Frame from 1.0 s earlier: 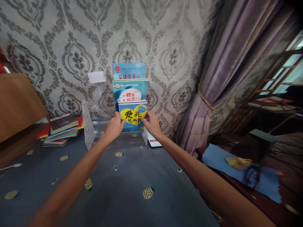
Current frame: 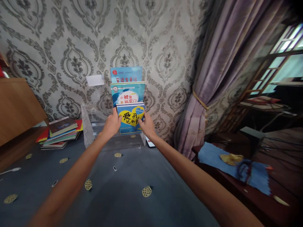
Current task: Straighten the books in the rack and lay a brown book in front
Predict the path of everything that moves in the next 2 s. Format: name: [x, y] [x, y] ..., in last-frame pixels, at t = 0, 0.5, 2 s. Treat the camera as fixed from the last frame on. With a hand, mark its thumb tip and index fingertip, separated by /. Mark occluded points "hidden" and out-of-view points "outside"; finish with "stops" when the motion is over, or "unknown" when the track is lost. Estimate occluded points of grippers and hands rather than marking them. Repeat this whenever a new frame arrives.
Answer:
left hand: [120, 116]/[118, 110] [121, 120]/[119, 118] [119, 124]/[119, 121]
right hand: [140, 119]/[139, 112] [140, 125]/[139, 122] [142, 126]/[138, 120]

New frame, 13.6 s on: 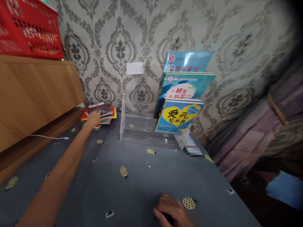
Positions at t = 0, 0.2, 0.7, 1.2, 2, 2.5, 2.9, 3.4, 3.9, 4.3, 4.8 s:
brown book: [99, 110] [100, 110] [100, 115] [99, 127] [99, 148] [103, 161] [115, 173] [161, 195] [170, 198] stops
left hand: [106, 115]/[102, 112] [103, 118]/[101, 114] [97, 127]/[100, 117] [93, 142]/[100, 131] [97, 141]/[95, 135] [102, 147]/[100, 141] [114, 156]/[114, 147] [148, 167]/[151, 155] [157, 168]/[159, 156] [155, 166]/[158, 158] [154, 166]/[157, 161]

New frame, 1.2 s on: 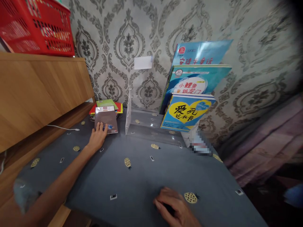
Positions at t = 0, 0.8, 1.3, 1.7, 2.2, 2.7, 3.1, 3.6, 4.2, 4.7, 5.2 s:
brown book: [106, 120] [106, 141] [109, 152] [120, 164] [162, 187] [171, 191] [171, 190] [170, 191] [171, 190] [163, 183] [161, 184]
left hand: [100, 134]/[107, 125] [103, 134]/[102, 128] [108, 139]/[107, 134] [119, 148]/[120, 140] [151, 160]/[155, 150] [160, 162]/[163, 152] [158, 160]/[161, 153] [158, 161]/[161, 156] [158, 161]/[161, 156] [155, 157]/[159, 152] [158, 161]/[162, 157]
right hand: [156, 202]/[157, 211] [154, 200]/[156, 213] [154, 200]/[157, 214] [156, 195]/[153, 200] [159, 172]/[154, 158] [171, 170]/[170, 157] [177, 166]/[172, 156] [180, 165]/[176, 157] [180, 164]/[178, 159] [176, 162]/[175, 159] [168, 163]/[156, 151]

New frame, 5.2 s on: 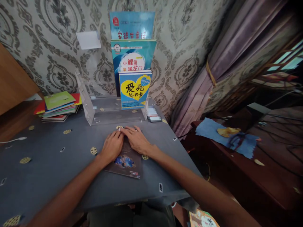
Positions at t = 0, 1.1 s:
left hand: [122, 139]/[125, 134] [136, 140]/[136, 138]
right hand: [130, 137]/[119, 130] [144, 127]/[140, 124]

